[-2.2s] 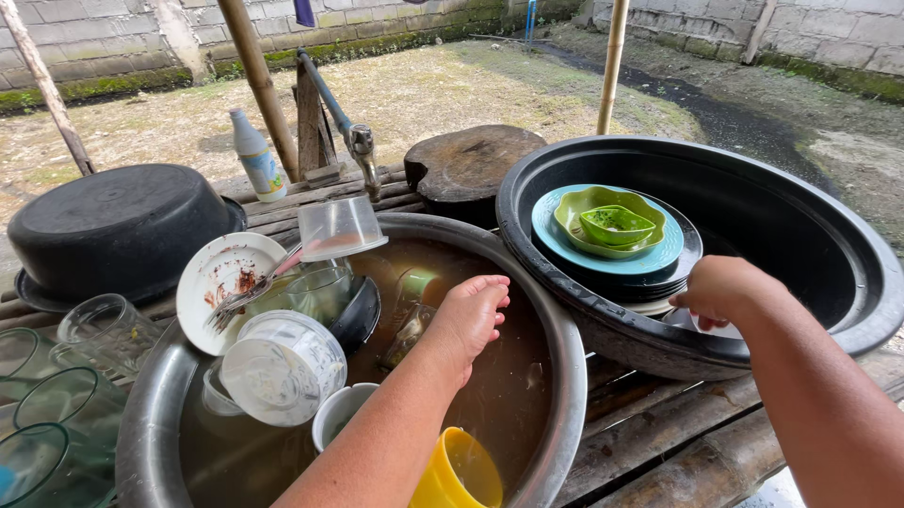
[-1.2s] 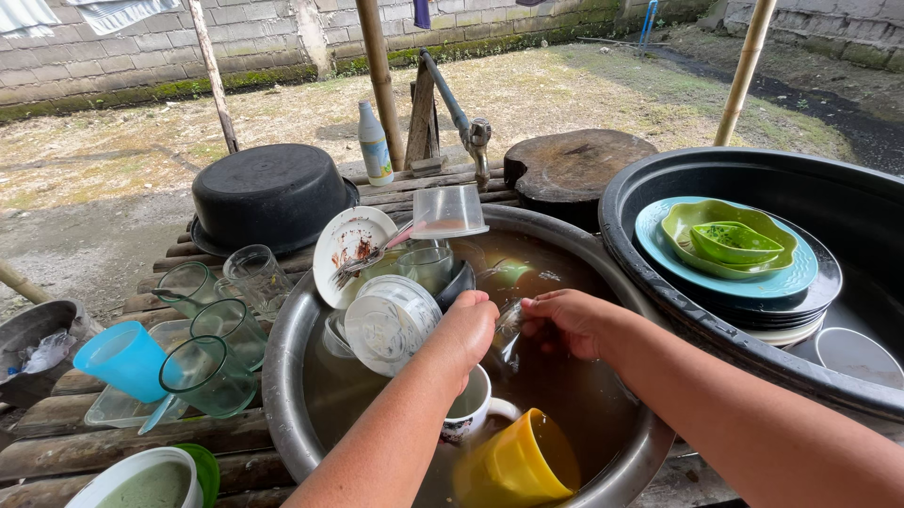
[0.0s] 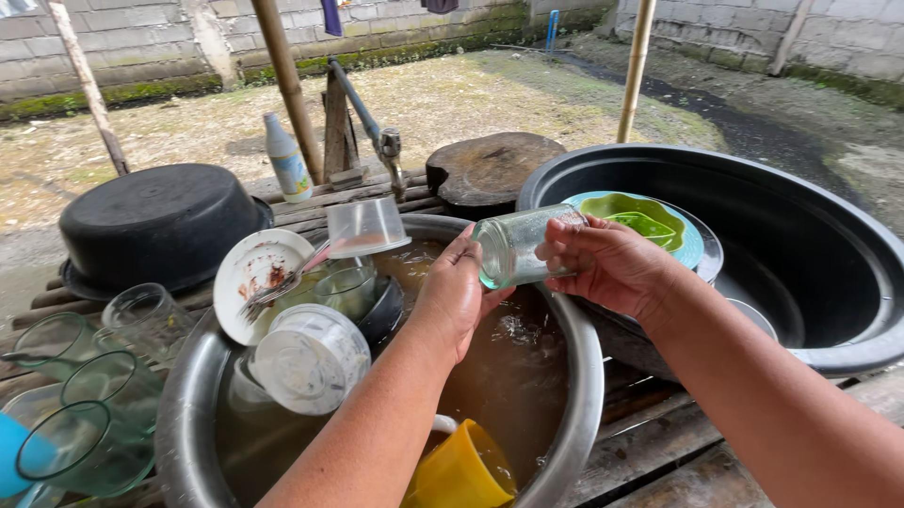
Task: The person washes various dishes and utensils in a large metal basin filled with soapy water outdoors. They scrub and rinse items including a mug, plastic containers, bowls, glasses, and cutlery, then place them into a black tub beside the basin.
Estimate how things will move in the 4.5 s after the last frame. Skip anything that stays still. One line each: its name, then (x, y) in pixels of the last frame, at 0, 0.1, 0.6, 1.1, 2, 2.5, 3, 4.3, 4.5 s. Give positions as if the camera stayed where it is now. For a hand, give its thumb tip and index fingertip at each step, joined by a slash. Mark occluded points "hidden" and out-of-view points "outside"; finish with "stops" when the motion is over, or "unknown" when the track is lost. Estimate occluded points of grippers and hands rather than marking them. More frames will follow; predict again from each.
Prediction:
greenish clear drinking glass: (528, 246) (565, 230) (773, 227) (764, 319) stops
white mug with printed picture: (439, 425) (439, 425) (439, 425) (439, 425) (439, 425) (371, 427) (409, 390) (385, 290) (392, 295)
left hand: (472, 245)/(480, 224) (512, 253)/(501, 230) (661, 319)/(650, 283) (660, 322)/(643, 294) (469, 308)/(473, 290) (349, 301)/(363, 282) (347, 318)/(360, 299) (325, 263)/(379, 269) (310, 279)/(371, 277)
right hand: (557, 224)/(557, 230) (591, 211)/(594, 218) (748, 234)/(759, 242) (757, 321)/(763, 325) (520, 317)/(521, 312) (387, 474)/(366, 434) (422, 364)/(416, 375) (407, 290)/(397, 293) (455, 224)/(444, 249)

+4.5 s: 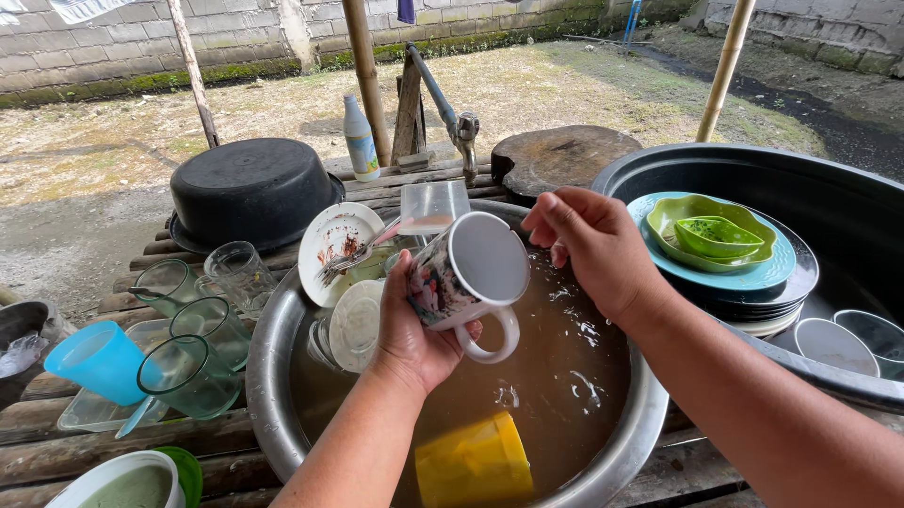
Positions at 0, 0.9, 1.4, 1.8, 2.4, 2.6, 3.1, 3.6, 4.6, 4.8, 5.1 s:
white mug with printed picture: (468, 272) (527, 322) (545, 265) (586, 225) (851, 210) (900, 242) (885, 288) (844, 299) (885, 301) stops
yellow plastic cup: (473, 461) (473, 461) (473, 461) (473, 461) (473, 461) (473, 461) (473, 461) (473, 461) (473, 461) (476, 411) (472, 398)
left hand: (398, 248)/(451, 252) (506, 288)/(472, 296) (496, 285)/(516, 290) (535, 269)/(556, 273) (745, 305)/(737, 287) (764, 305)/(752, 287) (761, 306)/(744, 287) (755, 308)/(736, 287) (545, 371)/(522, 326) (499, 432)/(485, 360) (495, 421)/(467, 350)
right hand: (542, 206)/(526, 231) (538, 279)/(526, 304) (589, 245)/(560, 263) (642, 202)/(606, 219) (827, 203)/(829, 208) (856, 244)/(872, 254) (842, 297)/(860, 289) (826, 299)/(846, 313) (559, 296)/(567, 307) (536, 348)/(534, 351) (508, 362)/(512, 367)

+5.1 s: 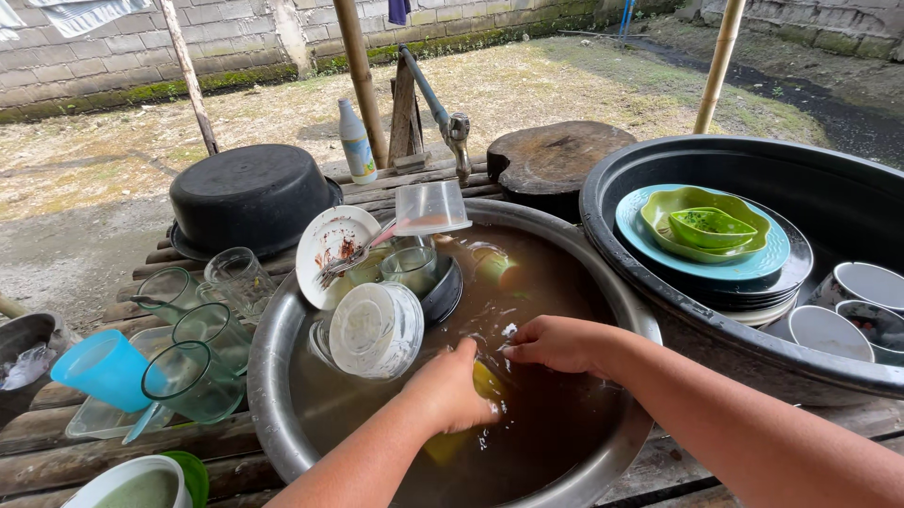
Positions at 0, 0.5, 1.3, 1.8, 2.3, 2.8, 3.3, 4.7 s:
yellow plastic cup: (473, 395) (510, 330) (530, 324) (606, 244) (777, 181) (839, 227) (820, 273) (820, 273)
left hand: (496, 416)/(467, 347) (498, 283)/(517, 311) (496, 311)/(519, 321) (561, 284)/(569, 287) (697, 251)/(694, 255) (707, 263)/(704, 268) (667, 245)/(664, 254) (401, 317)/(330, 298)
right hand: (508, 358)/(512, 362) (522, 279)/(506, 295) (533, 269)/(515, 290) (614, 201)/(586, 223) (776, 135)/(796, 161) (839, 230)/(836, 224) (772, 205)/(775, 204) (424, 337)/(412, 339)

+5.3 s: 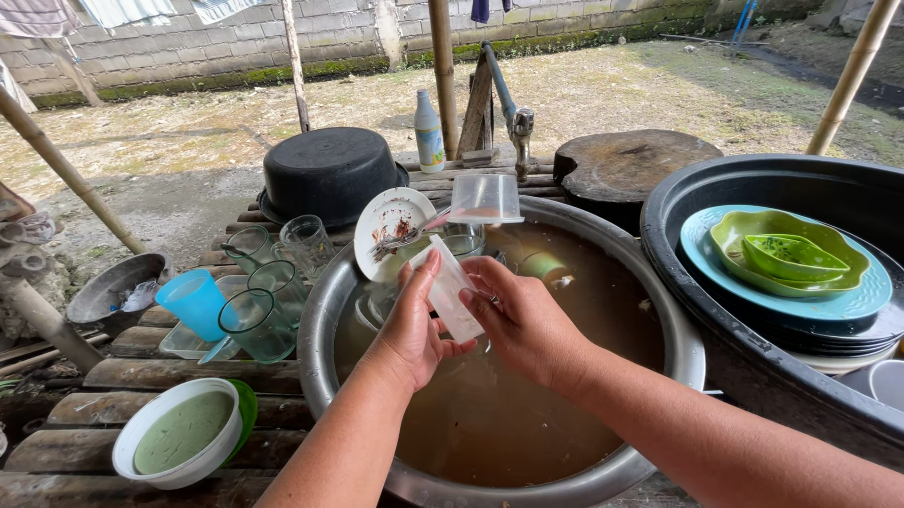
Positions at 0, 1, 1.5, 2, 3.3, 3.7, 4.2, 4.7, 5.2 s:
round clear plastic container: (445, 289) (476, 282) (493, 278) (500, 284) (507, 287) (517, 294) (518, 354) (503, 354) (511, 311)
round clear plastic lid: (459, 284) (494, 277) (515, 275) (521, 279) (516, 276) (534, 244) (572, 309) (564, 302) hidden
left hand: (430, 250)/(441, 256) (473, 265)/(446, 248) (507, 276)/(475, 232) (501, 275)/(474, 245) (519, 270)/(490, 250) (493, 291)/(489, 253) (481, 343)/(484, 317) (480, 332)/(484, 320) (477, 283)/(485, 287)
right hand: (460, 294)/(457, 273) (514, 291)/(502, 277) (527, 273)/(506, 256) (530, 280)/(516, 261) (528, 296)/(509, 273) (559, 249)/(555, 224) (590, 304)/(596, 278) (588, 310)/(583, 305) (509, 348)/(521, 365)

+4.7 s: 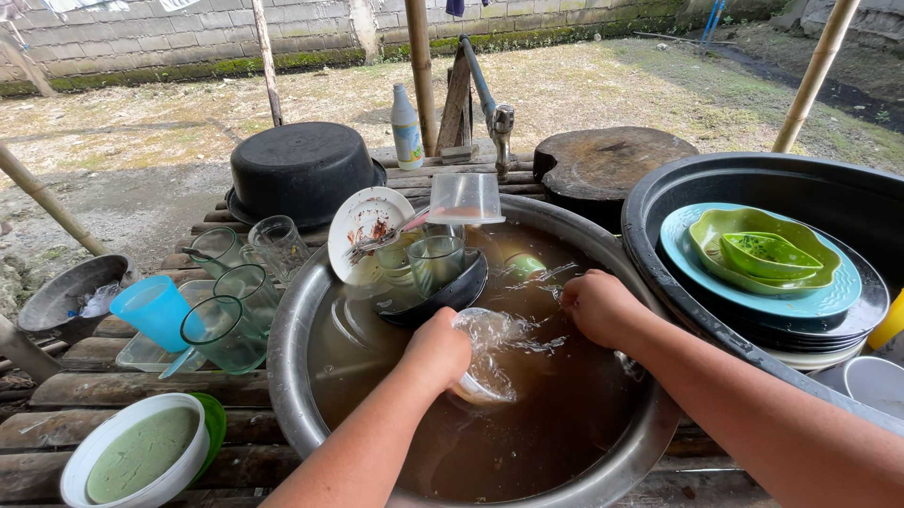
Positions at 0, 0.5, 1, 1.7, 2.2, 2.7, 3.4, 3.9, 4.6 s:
round clear plastic container: (483, 354) (491, 311) (490, 306) (489, 282) (491, 286) (493, 287) (493, 292) (492, 287) (480, 293)
left hand: (460, 332)/(464, 320) (455, 282)/(464, 286) (459, 271)/(474, 276) (456, 270)/(457, 247) (455, 279)/(456, 253) (457, 270)/(460, 246) (461, 280)/(477, 256) (462, 277)/(472, 254) (455, 276)/(451, 245)
right hand: (567, 307)/(562, 302) (489, 349)/(501, 365) (526, 347)/(522, 335) (522, 326)/(514, 320) (527, 326)/(517, 321) (538, 326)/(524, 323) (526, 352)/(517, 307) (503, 352)/(484, 276) (538, 299)/(532, 303)

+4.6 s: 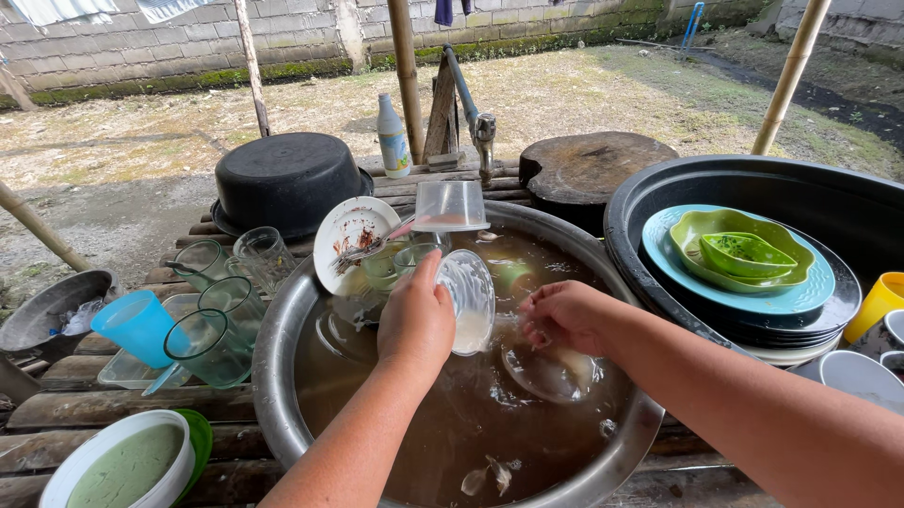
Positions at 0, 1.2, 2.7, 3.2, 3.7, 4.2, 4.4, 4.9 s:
round clear plastic container: (463, 301) (501, 343) (488, 277) (470, 282) (465, 278) (458, 279) (471, 268) (476, 290)
left hand: (438, 285)/(434, 254) (472, 346)/(478, 335) (453, 269)/(468, 266) (439, 262)/(441, 250) (431, 263)/(438, 251) (429, 288)/(436, 253) (449, 297)/(429, 260) (439, 270)/(459, 286)
right hand: (523, 305)/(517, 309) (534, 334)/(537, 336) (465, 319)/(451, 285) (486, 336)/(512, 326) (491, 334)/(484, 332) (494, 327)/(479, 325) (485, 330)/(466, 328) (504, 312)/(505, 313)

